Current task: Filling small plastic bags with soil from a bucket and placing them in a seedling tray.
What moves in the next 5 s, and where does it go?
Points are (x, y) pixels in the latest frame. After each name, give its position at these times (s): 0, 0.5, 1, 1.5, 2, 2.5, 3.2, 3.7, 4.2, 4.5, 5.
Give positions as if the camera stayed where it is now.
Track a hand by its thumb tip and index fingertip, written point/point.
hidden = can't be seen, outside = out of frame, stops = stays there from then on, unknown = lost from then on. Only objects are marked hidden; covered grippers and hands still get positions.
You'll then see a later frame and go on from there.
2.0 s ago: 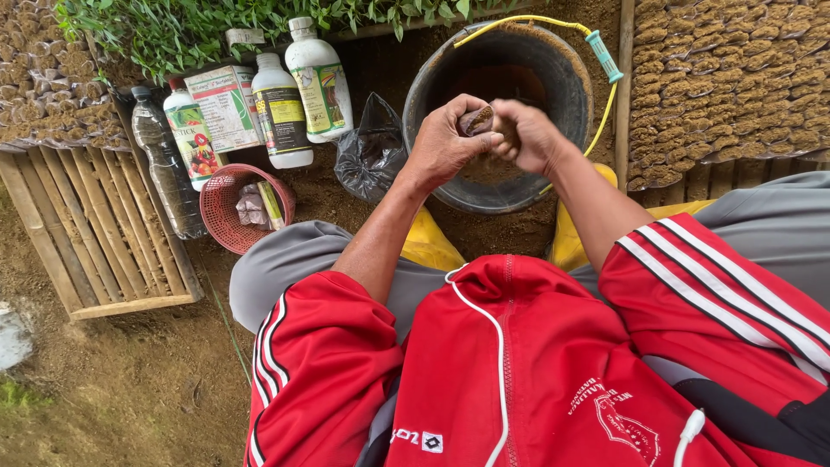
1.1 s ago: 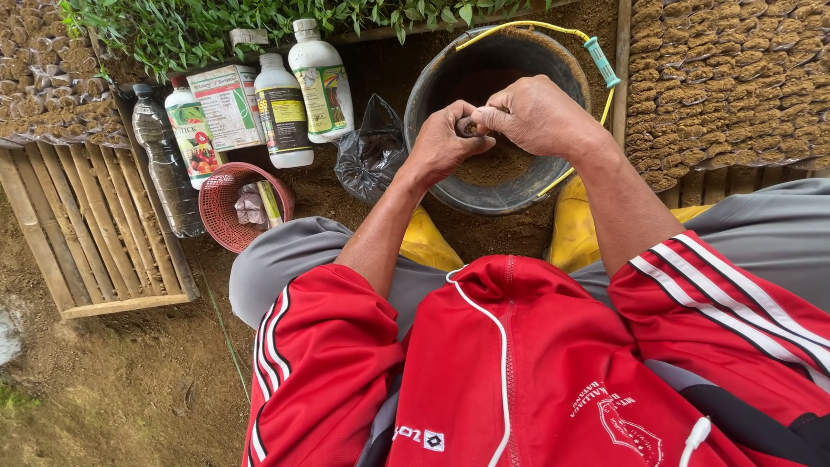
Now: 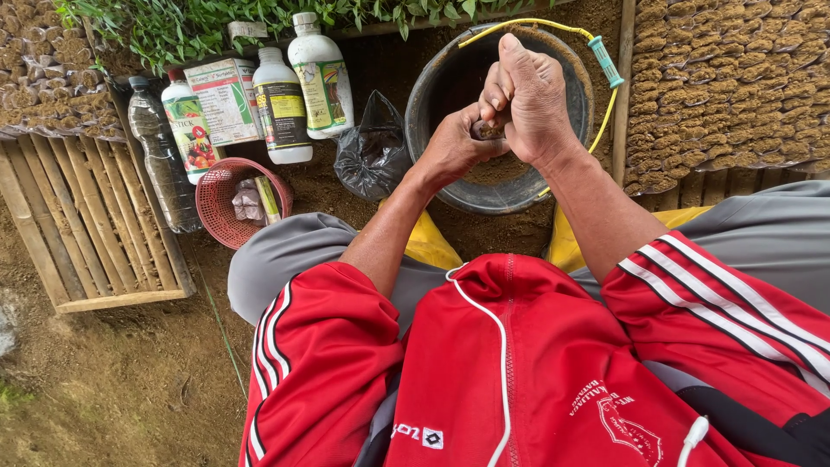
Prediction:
small plastic seedling bag: (486, 128) (488, 131) (491, 126) (477, 112) (492, 115) (493, 117) (473, 104) (471, 111) (477, 110) (478, 113) (485, 99)
left hand: (505, 148)/(496, 134) (507, 151)/(501, 137) (510, 147)/(509, 122) (497, 137)/(495, 110) (505, 142)/(507, 110) (507, 143)/(509, 121) (487, 124)/(490, 96) (486, 125)/(489, 102) (484, 139)/(486, 65) (478, 144)/(482, 68) (498, 118)/(493, 105)
right hand: (508, 43)/(517, 95) (506, 43)/(514, 96) (513, 40)/(507, 88) (487, 103)/(485, 108) (518, 32)/(513, 74) (525, 32)/(502, 78) (512, 65)/(474, 78) (503, 79)/(464, 101) (477, 129)/(475, 92) (479, 137)/(486, 101) (488, 121)/(498, 88)

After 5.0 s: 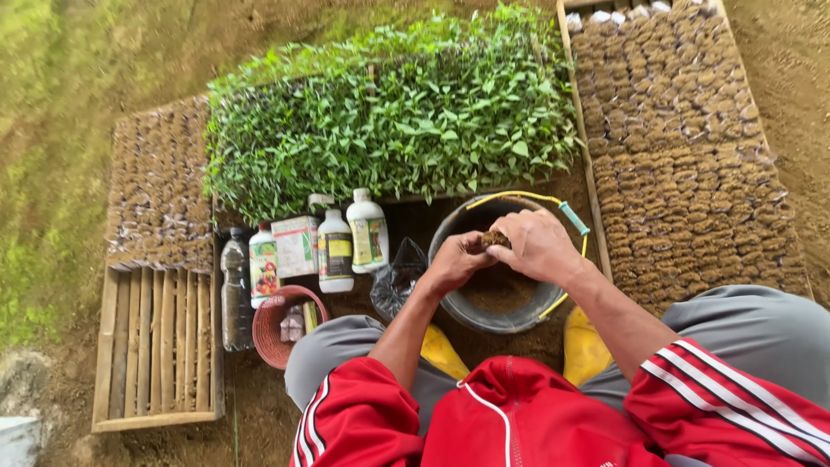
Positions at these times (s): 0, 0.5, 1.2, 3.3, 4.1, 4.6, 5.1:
small plastic seedling bag: (490, 241) (504, 231) (502, 227) (738, 307) (659, 346) hidden hidden
left hand: (501, 255)/(498, 247) (478, 267)/(474, 239) (483, 256)/(476, 230) (470, 262)/(467, 238) (456, 278)/(448, 263) stops
right hand: (493, 255)/(499, 234) (502, 241)/(509, 224) (501, 240)/(512, 220) (749, 320)/(772, 339) (658, 349)/(654, 353) (647, 341)/(653, 336) (639, 352)/(655, 335)

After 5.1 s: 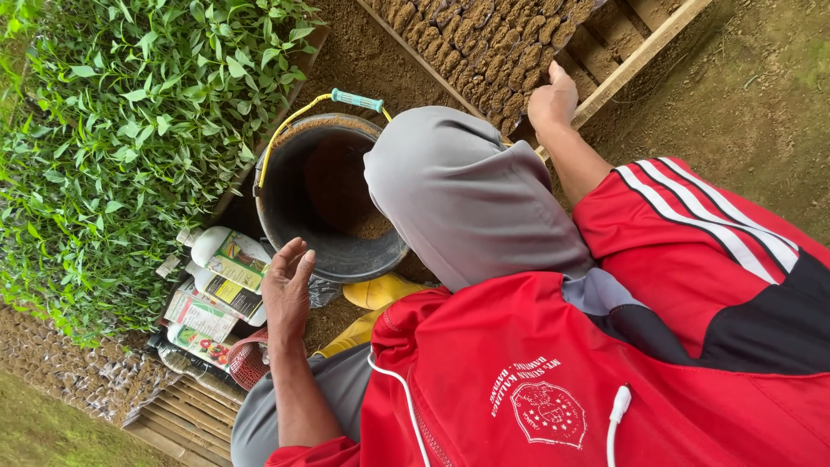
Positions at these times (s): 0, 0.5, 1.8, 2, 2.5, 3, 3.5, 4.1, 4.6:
small plastic seedling bag: hidden hidden hidden hidden hidden (324, 207) (298, 225) (294, 216) (295, 224)
left hand: (311, 257)/(299, 242) (318, 256)/(307, 240) (299, 271)/(277, 250) (296, 263)/(284, 246) (289, 262)/(270, 246) (295, 255)/(279, 239) (305, 236)/(310, 229) (299, 227)/(301, 220) (300, 237)/(275, 220)
right hand: (548, 101)/(554, 64) (552, 99)/(555, 64) outside unknown

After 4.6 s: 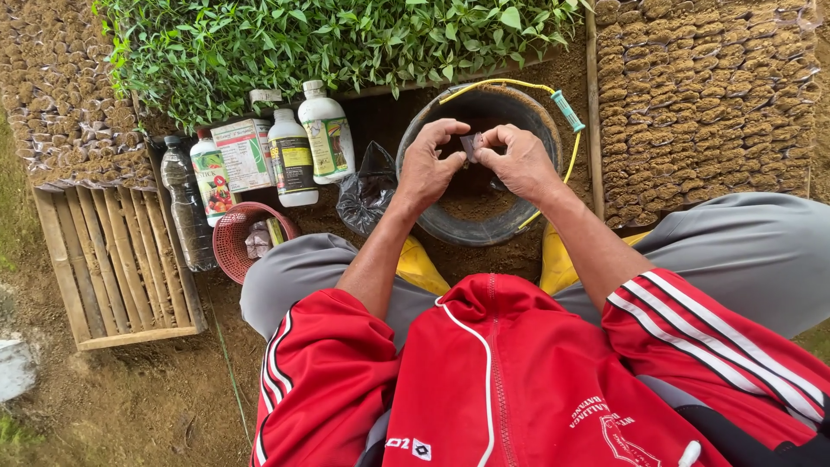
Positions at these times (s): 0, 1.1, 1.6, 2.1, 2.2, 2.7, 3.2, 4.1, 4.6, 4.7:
small plastic seedling bag: (471, 147) (472, 140) (478, 134) (474, 131) (474, 131) (478, 133) (471, 135) (452, 134) (442, 154) (447, 157)
left hand: (463, 158)/(466, 129) (468, 152)/(465, 147) (466, 139)/(468, 134) (465, 154)/(470, 131) (465, 147)/(468, 131) (461, 148)/(470, 131) (466, 152)/(465, 127) (451, 166)/(453, 131) (436, 180)/(446, 152) (439, 183)/(452, 158)
right hand: (476, 157)/(478, 153) (486, 149)/(486, 147) (504, 112)/(491, 134) (486, 132)/(482, 136) (483, 135)/(479, 138) (487, 134)/(482, 137) (487, 135)/(480, 130) (457, 211)/(469, 212) (484, 144)/(477, 156) (494, 120)/(483, 136)

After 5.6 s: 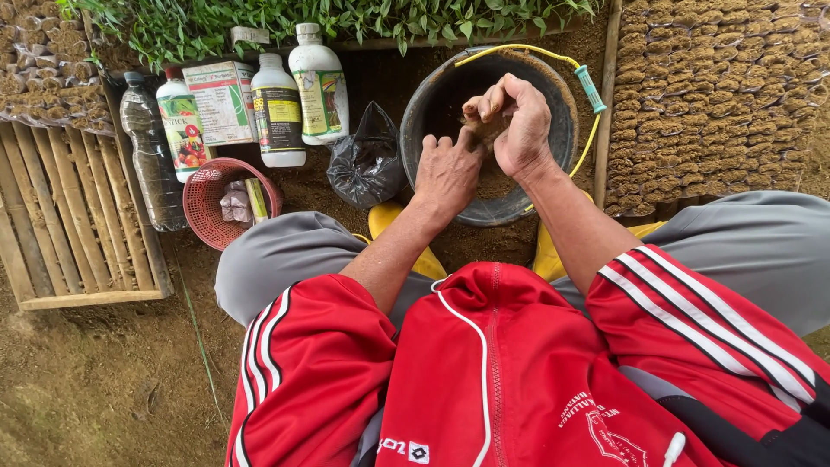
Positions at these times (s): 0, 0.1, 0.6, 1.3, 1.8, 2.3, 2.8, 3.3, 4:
small plastic seedling bag: (475, 139) (476, 138) (471, 134) (467, 127) (473, 129) (474, 127) (470, 112) (468, 119) (480, 138)
left hand: (466, 165)/(475, 147) (467, 166)/(475, 148) (458, 160)/(472, 135) (473, 159)/(474, 118) (491, 150)/(482, 110) (488, 145)/(489, 116) (482, 133)/(483, 102) (482, 141)/(484, 105) (486, 160)/(496, 134)
right hand: (511, 78)/(503, 105) (509, 82)/(502, 107) (480, 152)/(468, 118) (459, 141)/(462, 132) (463, 148)/(457, 123) (499, 131)/(479, 102) (488, 185)/(503, 184) (471, 150)/(469, 161) (517, 39)/(509, 82)

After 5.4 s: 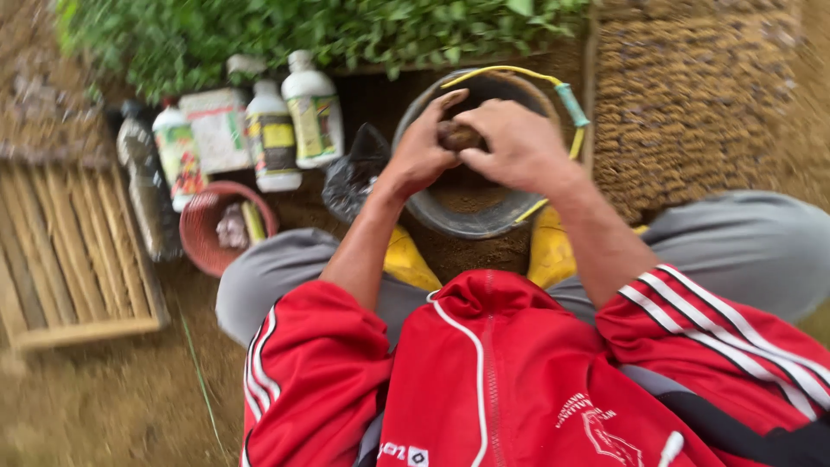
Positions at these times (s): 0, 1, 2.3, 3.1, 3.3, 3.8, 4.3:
small plastic seedling bag: (507, 168) (507, 168) (507, 168) (507, 168) (507, 168) (489, 149) (463, 122)
left hand: (464, 165)/(471, 98) (471, 154)/(460, 97) (487, 161)/(475, 123) (446, 169)/(458, 128) (427, 168)/(429, 129) (434, 167)/(433, 129) (453, 154)/(446, 118)
right hand: (467, 156)/(462, 120) (821, 202)/(813, 212) (700, 218)/(717, 214) (775, 156)/(757, 168) (727, 91)/(712, 97) (482, 170)/(489, 158) (469, 117)/(470, 125)

